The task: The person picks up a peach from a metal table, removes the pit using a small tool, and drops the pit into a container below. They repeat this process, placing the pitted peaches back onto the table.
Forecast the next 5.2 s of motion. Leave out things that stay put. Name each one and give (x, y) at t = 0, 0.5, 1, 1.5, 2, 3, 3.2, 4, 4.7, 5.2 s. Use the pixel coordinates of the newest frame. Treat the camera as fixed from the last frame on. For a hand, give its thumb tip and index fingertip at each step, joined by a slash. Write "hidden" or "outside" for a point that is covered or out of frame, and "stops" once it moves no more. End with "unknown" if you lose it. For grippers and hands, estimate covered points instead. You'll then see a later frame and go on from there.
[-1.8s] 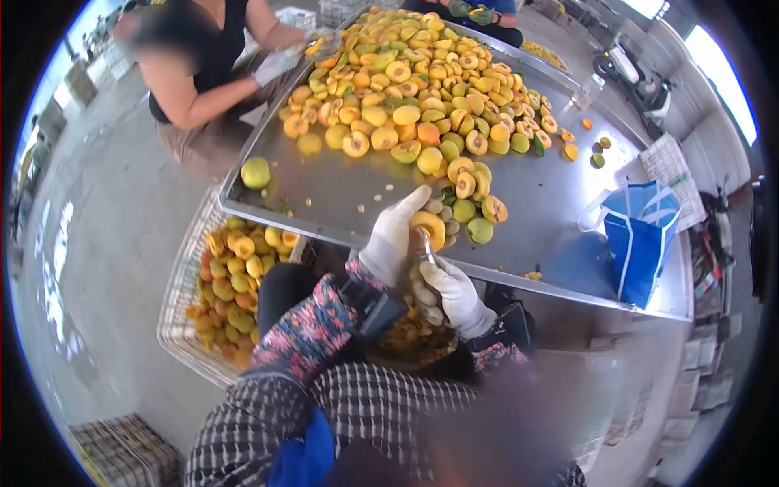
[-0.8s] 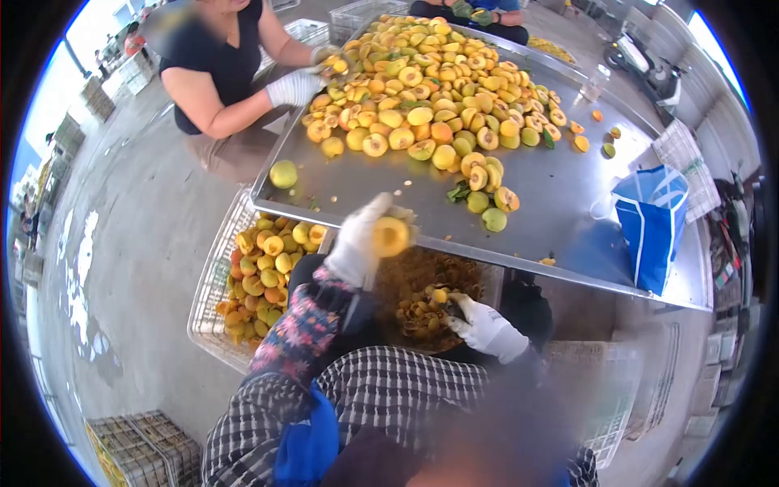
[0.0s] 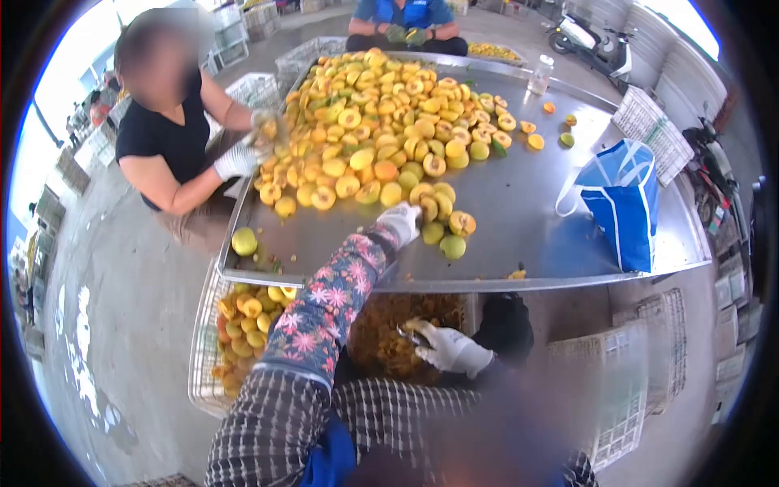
small metal pitting tool: (415, 337) (437, 298) (433, 247) (446, 255) (424, 263) (397, 271) (410, 276) (393, 286) (392, 303) (386, 300)
yellow-orange peach half: hidden hidden (413, 273) (433, 276) (408, 298) (389, 292) (394, 276) (371, 278) (380, 287) (381, 287)
sprig of green leaves: (402, 250) (400, 265) (404, 253) (395, 296) hidden hidden hidden hidden hidden hidden
left hand: (419, 231)/(416, 217) (385, 265)/(385, 259) (387, 254)/(398, 246) (392, 291)/(403, 287) (368, 258)/(410, 263) (373, 263)/(400, 260) (369, 260)/(388, 259) (343, 247)/(369, 255) (359, 252)/(382, 269) (368, 252)/(390, 276)
right hand: (419, 349)/(412, 324) (435, 320)/(434, 293) (426, 252)/(419, 249) (459, 264)/(428, 263) (417, 289)/(409, 277) (391, 286)/(400, 281) (398, 286)/(408, 275) (390, 307)/(400, 290) (388, 316)/(394, 295) (387, 311)/(381, 320)

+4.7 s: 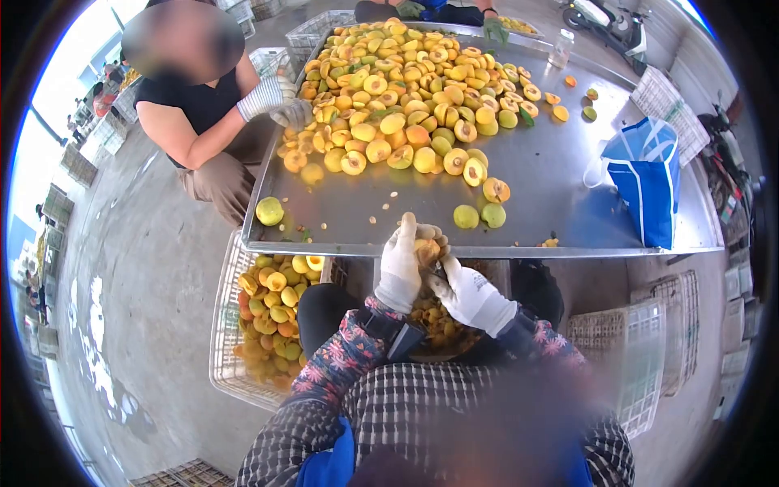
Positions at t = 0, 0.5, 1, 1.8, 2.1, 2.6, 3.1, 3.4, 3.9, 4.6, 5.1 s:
small metal pitting tool: (437, 268) (433, 265) (437, 272) (463, 302) (469, 321) (463, 308) (456, 248) (442, 256) (441, 265) (468, 316) (468, 310)
green-skinned peach half: (465, 217) (465, 217) (465, 217) (465, 217) (465, 217) (472, 212) (439, 230) (433, 236) (433, 243) hidden hidden
left hand: (404, 214)/(428, 232) (416, 214)/(437, 239) (420, 213)/(442, 243) (445, 237)/(444, 256) (339, 227)/(325, 218) (481, 223)/(481, 201) (417, 199)/(445, 207) (412, 207)/(439, 215) (417, 205)/(442, 229) (424, 235)/(417, 235) (511, 227)/(514, 211)
right hand: (433, 282)/(438, 260) (435, 276)/(426, 286) (438, 280)/(433, 295) (471, 309)/(465, 328) (468, 330)/(466, 307) (472, 322)/(471, 300) (458, 266)/(466, 246) (445, 270)/(454, 249) (438, 279)/(438, 269) (471, 328)/(476, 315) (474, 325)/(478, 314)

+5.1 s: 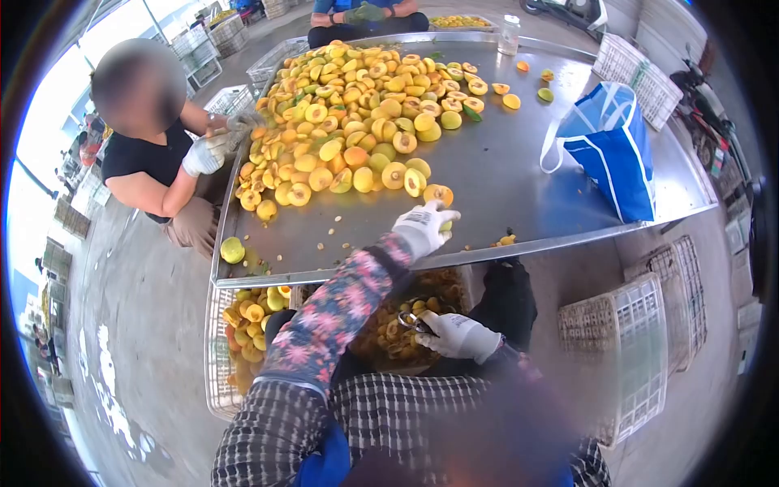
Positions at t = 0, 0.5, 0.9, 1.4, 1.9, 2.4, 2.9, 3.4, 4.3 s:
small metal pitting tool: (414, 323) (413, 275) (371, 274) (362, 286) (358, 283) (354, 294) (359, 296) (406, 331) (400, 329)
pale green peach half: (444, 225) (386, 236) (367, 252) (354, 268) (352, 263) (356, 278) (370, 274) hidden hidden
left hand: (450, 232)/(453, 216) (364, 210)/(393, 212) (323, 230)/(363, 233) (303, 243)/(351, 249) (317, 232)/(351, 256) (326, 242)/(348, 279) (337, 244)/(363, 269) (281, 272)/(276, 273) (453, 202)/(455, 187)
right hand: (420, 338)/(427, 326) (415, 296)/(418, 272) (372, 292)/(379, 276) (357, 305)/(362, 285) (356, 301)/(361, 270) (348, 306)/(356, 307) (363, 304)/(359, 322) (413, 344)/(413, 327) (409, 341)/(402, 318)

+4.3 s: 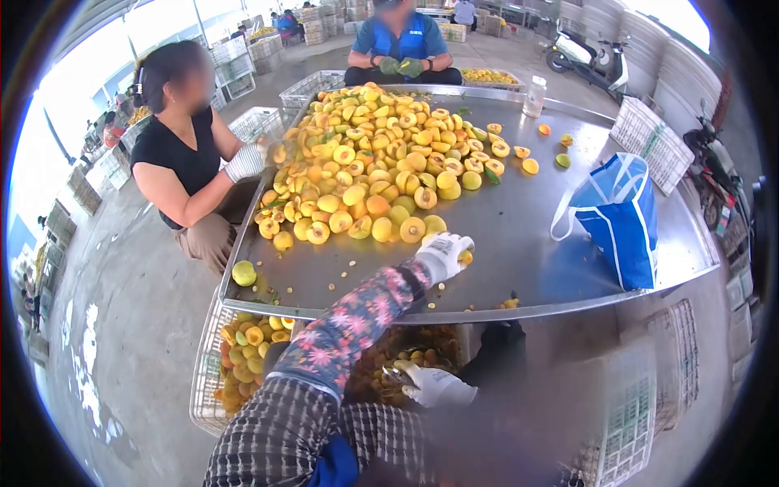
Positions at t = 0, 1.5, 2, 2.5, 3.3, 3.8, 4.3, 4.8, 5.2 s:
small metal pitting tool: (399, 376) (376, 303) (375, 315) (372, 320) (383, 332) (407, 377) (405, 377) (402, 316) (370, 304)
orange-fleshed peach half: (464, 257) (362, 292) (364, 299) (366, 303) (384, 309) hidden hidden hidden hidden
yellow peach half: (435, 244) (435, 244) (435, 244) (435, 244) (435, 244) (435, 244) (456, 248) (367, 270) (360, 285)
left hand: (465, 264)/(469, 250) (330, 272)/(352, 264) (334, 275)/(354, 275) (347, 274)/(363, 281) (370, 278)/(387, 288) (281, 300)/(269, 274) (461, 257)/(454, 236) (353, 247)/(366, 241) (333, 267)/(356, 263)
right hand: (406, 388)/(402, 366) (367, 327)/(379, 323) (371, 333)/(387, 321) (373, 338)/(378, 325) (392, 332)/(381, 352) (414, 388)/(407, 366) (413, 388)/(410, 366) (405, 336)/(405, 314) (369, 325)/(379, 304)

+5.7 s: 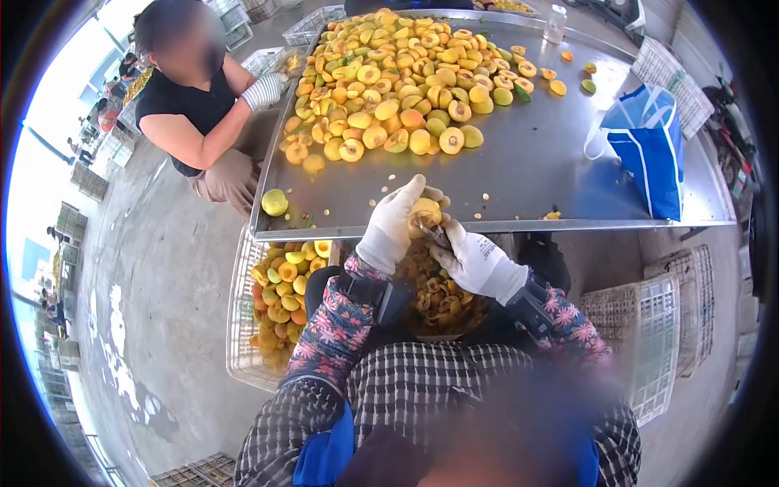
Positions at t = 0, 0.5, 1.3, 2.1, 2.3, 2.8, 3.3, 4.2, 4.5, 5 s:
small metal pitting tool: (435, 235) (445, 239) (434, 239) (432, 240) (436, 238) hidden hidden (448, 283) (450, 278) (448, 263)
yellow peach half: (425, 214) (435, 214) (428, 216) (420, 217) (422, 216) (437, 223) (460, 231) hidden hidden hidden
yellow peach half: (452, 140) (452, 140) (452, 140) (452, 140) (452, 140) (452, 140) (452, 140) (452, 140) (452, 140) (426, 154)
left hand: (416, 178)/(433, 193) (429, 187)/(443, 200) (418, 190)/(429, 200) (402, 187)/(425, 203) (404, 190)/(425, 203) (420, 190)/(441, 206) (451, 195)/(470, 213) (376, 184)/(359, 154) (459, 137)/(450, 108) (426, 136)/(429, 130)
right hand: (437, 252)/(442, 223) (441, 252)/(445, 219) (425, 253)/(431, 249) (420, 253)/(427, 246) (425, 250)/(435, 240) (439, 248)/(433, 269) (468, 254)/(465, 286) (457, 296)/(460, 285) (462, 295)/(463, 288) (456, 276)/(457, 273)

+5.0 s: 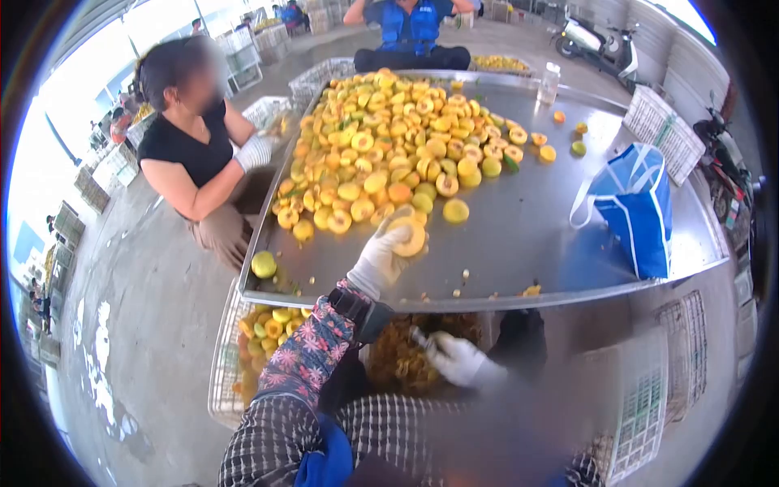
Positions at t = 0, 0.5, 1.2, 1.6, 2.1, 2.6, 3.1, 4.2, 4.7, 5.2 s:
small metal pitting tool: (422, 340) (407, 296) (409, 323) (406, 319) (418, 338) (433, 365) hidden (380, 273) (381, 295) (392, 297)
yellow peach half: (407, 236) (398, 275) (402, 301) (403, 300) (413, 304) hidden hidden hidden hidden hidden
yellow-green peach half: (455, 212) (455, 212) (455, 212) (455, 212) (455, 212) (455, 212) (463, 213) (364, 245) (357, 273) (371, 282)
left hand: (405, 222)/(410, 213) (362, 256)/(390, 250) (395, 268)/(412, 294) (385, 267)/(406, 282) (408, 278)/(417, 287) (334, 260)/(324, 234) (464, 221)/(469, 207) (327, 236)/(361, 223) (336, 273)/(346, 242) (327, 259)/(372, 253)
right hand: (430, 352)/(431, 349) (406, 313)/(418, 303) (407, 336)/(412, 317) (406, 329)/(399, 344) (431, 332)/(416, 354) (436, 374)/(433, 359) (433, 374)/(424, 351) (383, 289)/(393, 276) (377, 315)/(389, 302) (391, 321)/(397, 313)

